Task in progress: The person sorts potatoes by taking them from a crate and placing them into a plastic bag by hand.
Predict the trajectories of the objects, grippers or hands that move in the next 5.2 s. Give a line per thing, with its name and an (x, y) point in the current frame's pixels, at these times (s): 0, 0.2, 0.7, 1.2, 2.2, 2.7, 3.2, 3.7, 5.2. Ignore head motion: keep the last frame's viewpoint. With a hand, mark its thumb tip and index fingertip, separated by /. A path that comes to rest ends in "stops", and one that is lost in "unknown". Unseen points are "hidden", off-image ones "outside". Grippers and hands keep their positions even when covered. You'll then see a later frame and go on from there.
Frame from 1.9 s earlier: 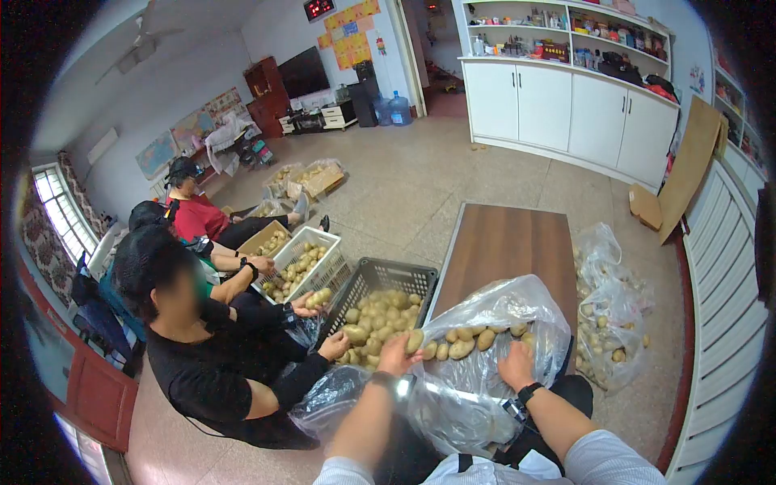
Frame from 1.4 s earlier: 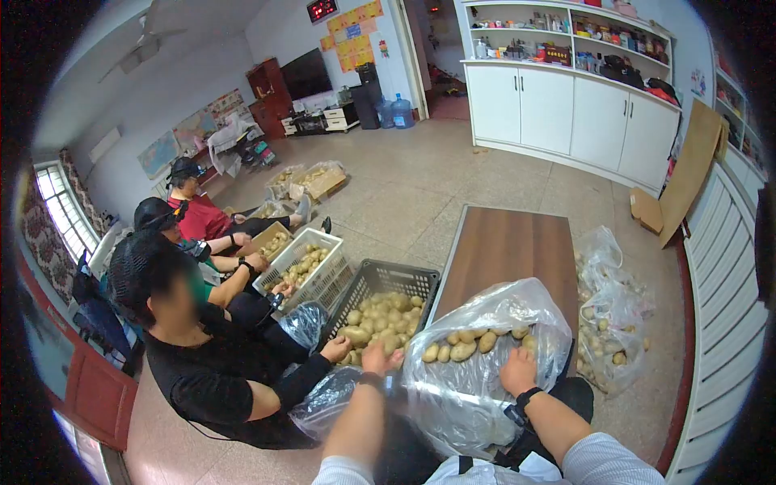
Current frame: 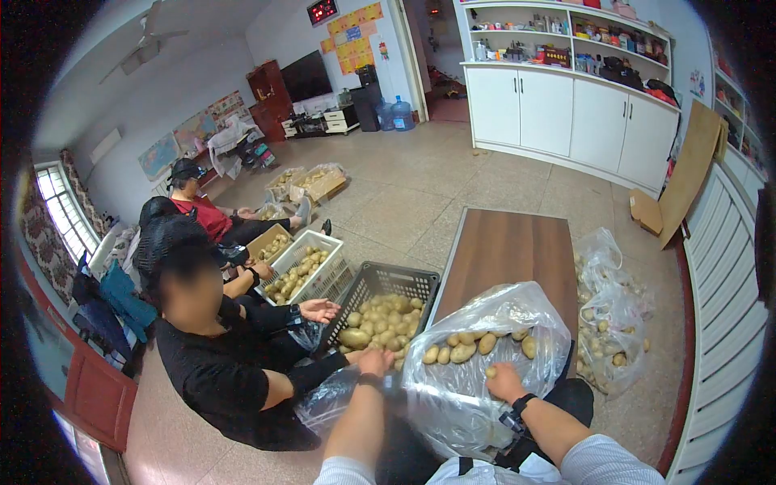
small pale potato: (491, 372) (491, 367) (459, 364) (448, 371) (404, 346) hidden hidden hidden hidden
oval tan potato: (529, 347) (529, 347) (529, 347) (529, 347) hidden hidden hidden hidden (477, 367)
left hand: (384, 346)/(384, 352) (388, 344)/(388, 346) (435, 349)/(437, 352) (452, 356)/(454, 360) (409, 346)/(403, 342) (402, 351)/(386, 352) (396, 346)/(385, 352) (392, 350)/(380, 356) (416, 357)/(414, 349)
right hand: (488, 380)/(494, 370) (486, 374)/(494, 370) (458, 367)/(463, 376) (454, 365)/(455, 376) (508, 350)/(521, 333) (513, 355)/(519, 340) (505, 367)/(504, 359) (500, 374)/(499, 363) (477, 362)/(481, 356)

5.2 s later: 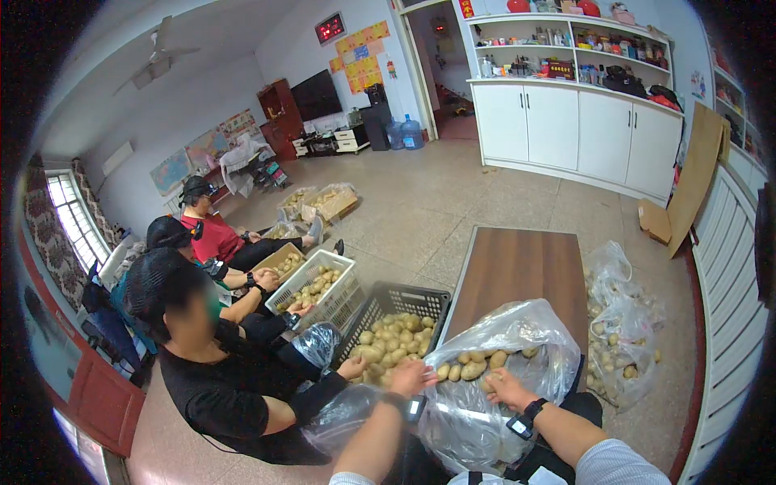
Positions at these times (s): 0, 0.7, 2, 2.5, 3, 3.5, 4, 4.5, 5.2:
oval tan potato: (487, 384) (459, 382) (412, 365) (402, 368) hidden hidden hidden hidden hidden
left hand: (427, 375)/(426, 367) (461, 375)/(463, 377) (417, 370)/(407, 359) (412, 370)/(402, 366) (394, 364)/(393, 364) (400, 362)/(400, 361) (407, 358)/(411, 358) (412, 356)/(418, 359) (413, 360)/(416, 360)
right hand: (488, 380)/(491, 374) (468, 378)/(462, 374) (489, 392)/(486, 394) (489, 396)/(486, 394) (487, 395)/(486, 390) (483, 377)/(483, 362) (468, 378)/(462, 358) (463, 382)/(463, 355) (469, 391)/(472, 359)

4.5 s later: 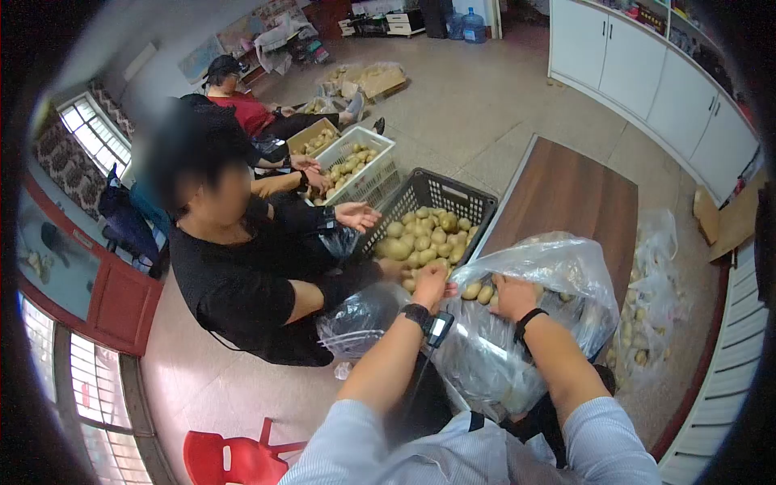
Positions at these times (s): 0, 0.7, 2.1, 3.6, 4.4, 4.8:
plump yellow potato: hidden hidden (512, 324) (433, 274) hidden hidden
left hand: (444, 265)/(449, 269) (444, 270)/(447, 269) (445, 279)/(448, 283) (436, 281)/(426, 276) (421, 281)/(411, 280) (444, 284)/(443, 279)
right hand: (493, 308)/(500, 277) (496, 321)/(508, 285) (517, 335)/(515, 321) (532, 335)/(534, 319) (524, 340)/(528, 327) (508, 335)/(518, 324)

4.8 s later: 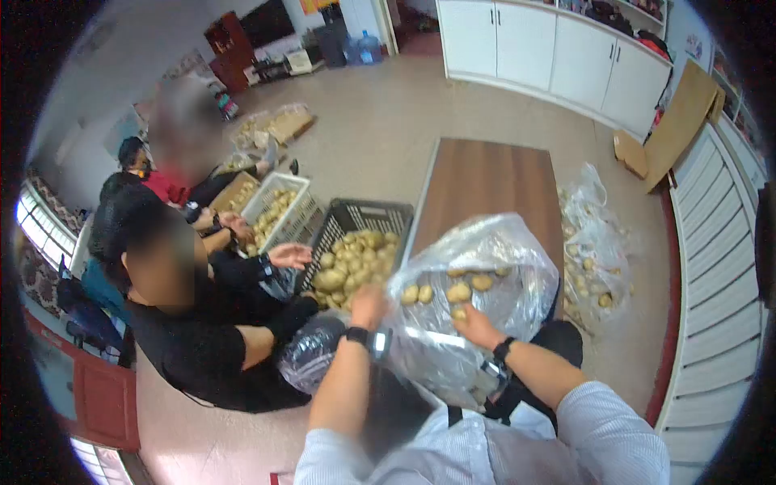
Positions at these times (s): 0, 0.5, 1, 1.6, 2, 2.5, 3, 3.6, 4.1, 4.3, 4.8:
long yellow potato: (460, 313) (439, 313) (402, 303) hidden hidden hidden hidden hidden hidden hidden hidden
large yellow potato: (458, 292) (458, 292) (458, 292) (462, 302) (464, 309) (464, 314) (428, 313) (395, 296) (367, 291) (355, 289) (348, 293)
left hand: (380, 295)/(379, 291) (389, 287)/(394, 289) (406, 293)/(409, 300) (359, 287)/(364, 287) (362, 299)/(357, 299) (355, 291)/(356, 292) (401, 293)/(403, 292) (395, 288)/(399, 290) (374, 297)/(362, 290) (355, 290)/(356, 288) (345, 296)/(351, 297)
right hand: (455, 323)/(461, 310) (433, 317)/(437, 318) (424, 303)/(426, 302) (465, 306)/(458, 294) (470, 313)/(468, 304) (464, 325)/(467, 309) (429, 311)/(429, 319) (446, 305)/(447, 294) (482, 296)/(478, 285) (488, 295)/(488, 283) (484, 311)/(481, 304)

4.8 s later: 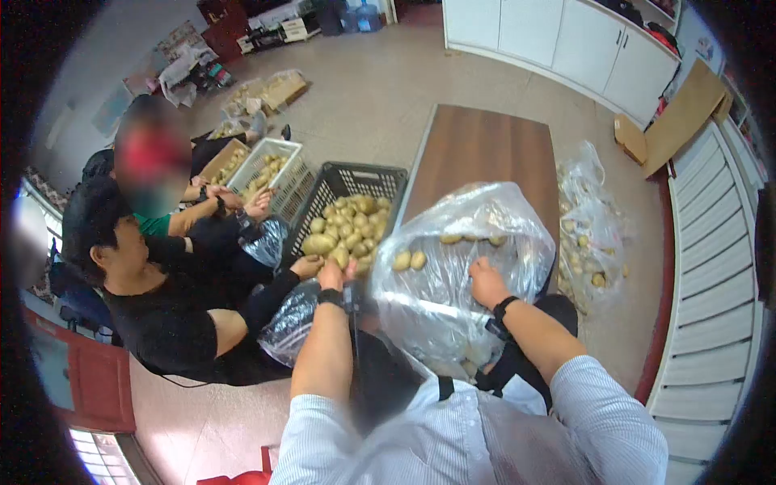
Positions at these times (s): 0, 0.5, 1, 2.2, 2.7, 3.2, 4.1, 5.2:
oblong tan potato: (477, 264) (464, 282) (430, 270) (357, 254) hidden hidden hidden hidden
small yellow potato: (401, 261) (401, 261) (401, 261) (401, 261) hidden hidden (434, 279) (369, 257)
left hand: (335, 260)/(341, 262) (345, 256)/(348, 260) (369, 257)/(372, 257) (353, 251)/(356, 251) (361, 259)/(357, 260) (358, 253)/(362, 252) (387, 259)/(388, 260) (361, 252)/(366, 253)
right hand: (478, 280)/(474, 272) (465, 290)/(462, 278) (424, 270)/(426, 269) (413, 269)/(407, 260) (403, 271)/(399, 265) (450, 278)/(447, 272) (428, 282)/(430, 276) (474, 272)/(477, 255)

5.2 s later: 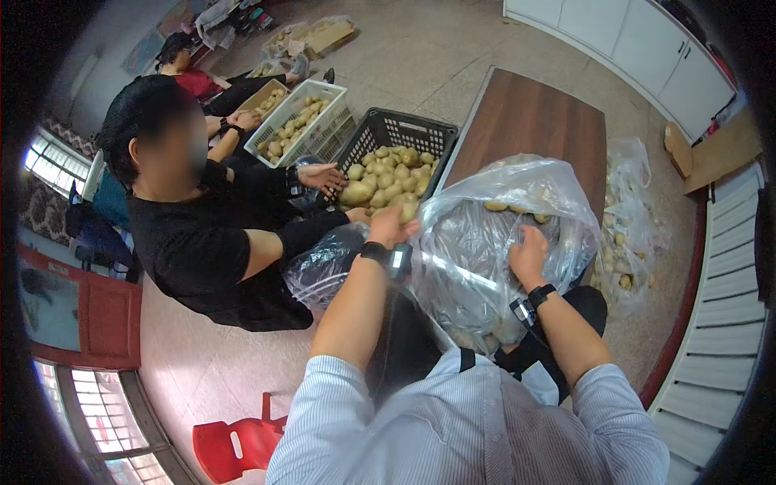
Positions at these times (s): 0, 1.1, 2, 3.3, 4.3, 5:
small round yellow potato: hidden (510, 249) (396, 213) hidden hidden hidden
left hand: (404, 205)/(408, 206) (388, 209)/(388, 212) (394, 199)/(400, 205) (447, 211)/(446, 216) (450, 217)/(445, 223) (449, 214)/(444, 204)
right hand: (517, 246)/(523, 229) (506, 247)/(507, 241) (489, 269)/(505, 257) (482, 301)/(484, 299) (498, 269)/(500, 271) (518, 216)/(522, 211)

